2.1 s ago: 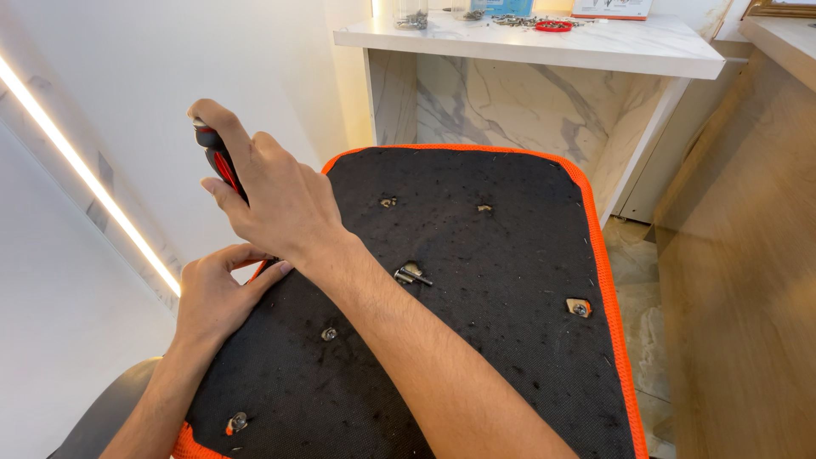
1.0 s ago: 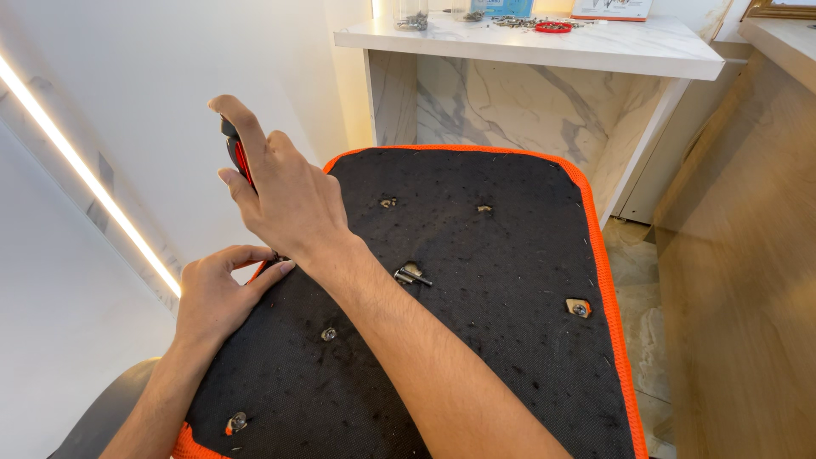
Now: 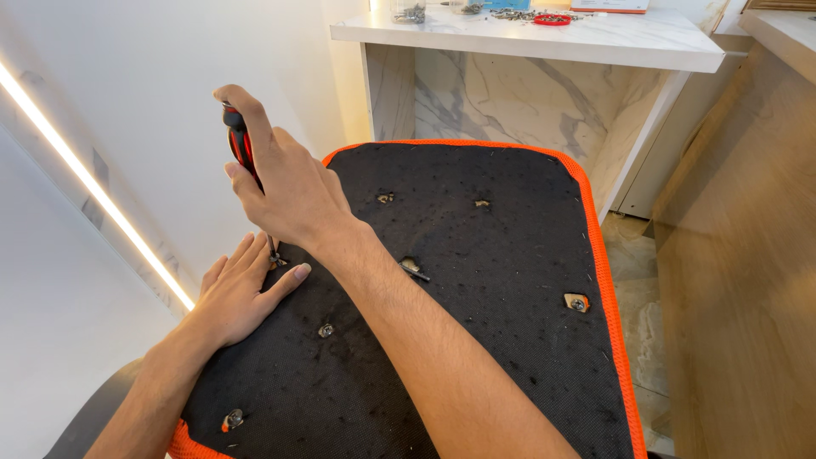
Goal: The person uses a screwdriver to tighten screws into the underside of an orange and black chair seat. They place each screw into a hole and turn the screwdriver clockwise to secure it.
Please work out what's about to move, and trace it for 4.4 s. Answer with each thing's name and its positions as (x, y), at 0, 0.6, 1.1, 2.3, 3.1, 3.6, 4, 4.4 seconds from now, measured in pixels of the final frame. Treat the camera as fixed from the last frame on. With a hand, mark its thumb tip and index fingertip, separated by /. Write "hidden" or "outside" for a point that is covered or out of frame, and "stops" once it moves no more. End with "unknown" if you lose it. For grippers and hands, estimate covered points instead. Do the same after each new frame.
red and black screwdriver: (247, 166) (248, 170) (247, 169) (252, 165) (240, 166) (239, 168) (243, 169) (276, 173)
left hand: (302, 272)/(268, 231) (301, 271)/(278, 233) (299, 268)/(282, 252) (282, 254)/(287, 231) (290, 256)/(293, 243) (287, 258)/(287, 251) (285, 258)/(292, 243) (284, 259)/(286, 244)
right hand: (233, 166)/(227, 88) (231, 179)/(230, 99) (238, 167)/(226, 87) (227, 168)/(232, 89) (241, 173)/(217, 88) (230, 179)/(206, 101) (233, 174)/(228, 99) (260, 179)/(282, 105)

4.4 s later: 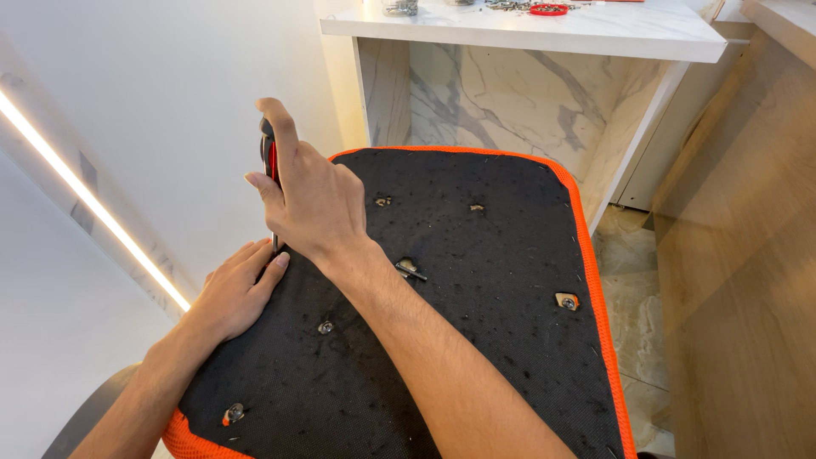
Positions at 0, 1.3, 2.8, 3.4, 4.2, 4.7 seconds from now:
red and black screwdriver: (272, 173) (251, 167) (259, 172) (245, 174) (249, 170) (243, 172)
left hand: (281, 258)/(283, 242) (292, 261)/(275, 241) (301, 287)/(271, 246) (308, 285)/(274, 246) (303, 278)/(274, 242) (300, 279)/(276, 251)
right hand: (256, 180)/(275, 105) (248, 165)/(245, 97) (240, 175)/(247, 100) (229, 182)/(227, 108) (237, 169)/(238, 97) (246, 182)/(219, 95)

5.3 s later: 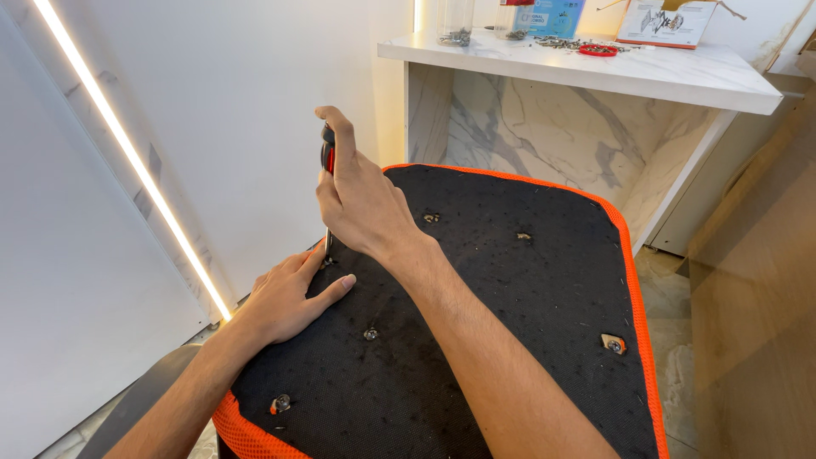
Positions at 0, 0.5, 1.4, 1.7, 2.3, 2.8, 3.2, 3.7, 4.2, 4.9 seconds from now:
right hand: (326, 179)/(327, 110) (307, 188)/(322, 116) (307, 194)/(311, 116) (342, 205)/(340, 117) (327, 169)/(342, 119) (323, 180)/(338, 115) (316, 194)/(313, 115) (316, 181)/(324, 113) (317, 184)/(329, 118) (314, 182)/(334, 114)

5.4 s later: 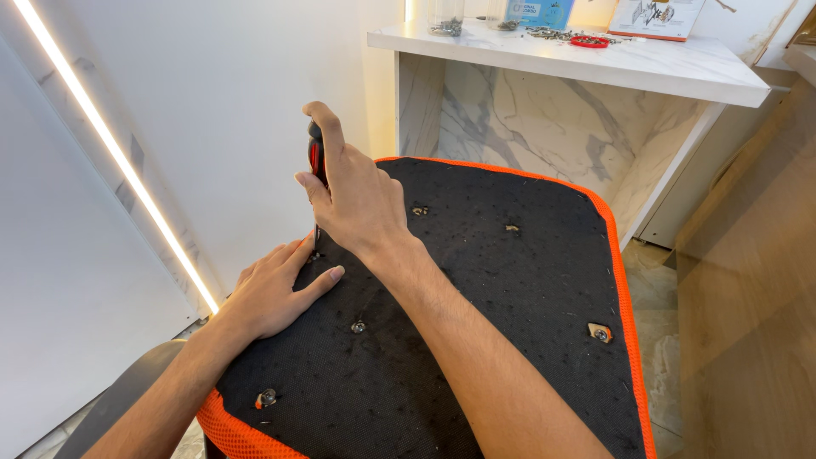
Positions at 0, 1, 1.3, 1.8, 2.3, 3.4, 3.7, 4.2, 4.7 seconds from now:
right hand: (301, 176)/(317, 106) (302, 184)/(321, 112) (303, 180)/(316, 107) (299, 181)/(301, 104) (302, 178)/(329, 111) (318, 177)/(330, 108) (315, 175)/(331, 113) (307, 186)/(307, 116) (302, 186)/(316, 117)

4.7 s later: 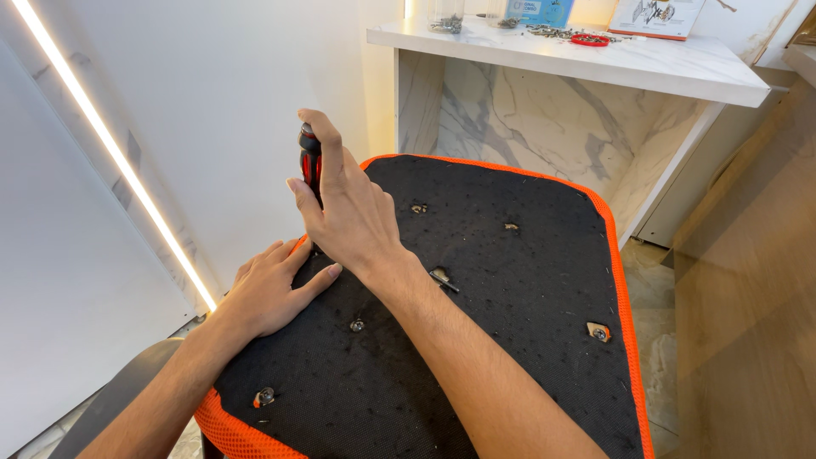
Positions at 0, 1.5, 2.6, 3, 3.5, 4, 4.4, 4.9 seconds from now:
red and black screwdriver: (311, 172) (333, 170) (326, 168) (317, 170) (323, 172) (340, 171) (345, 170) (325, 171)
right hand: (298, 182)/(313, 112) (320, 174)/(323, 101) (316, 176)/(320, 110) (310, 185)/(312, 118) (306, 174)/(332, 117) (326, 172)/(343, 108) (335, 175)/(351, 107) (312, 179)/(328, 111)

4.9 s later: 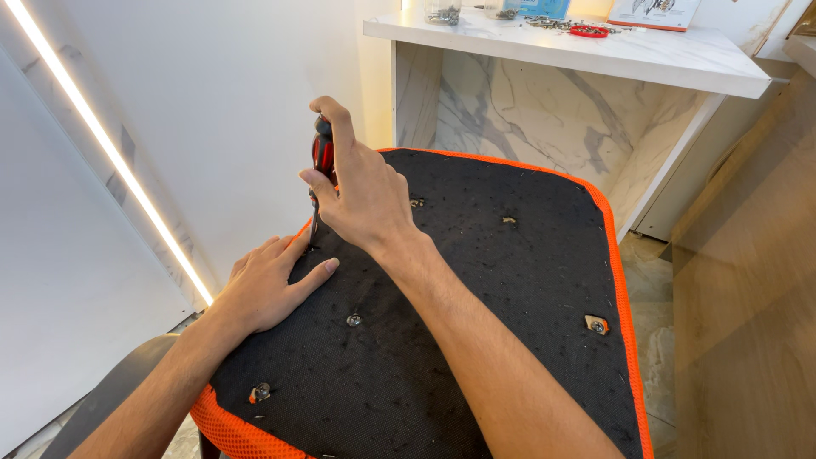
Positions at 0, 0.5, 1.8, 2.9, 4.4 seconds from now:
right hand: (308, 173)/(323, 103) (289, 173)/(304, 102) (308, 169)/(341, 111) (301, 170)/(311, 104) (296, 165)/(294, 93)

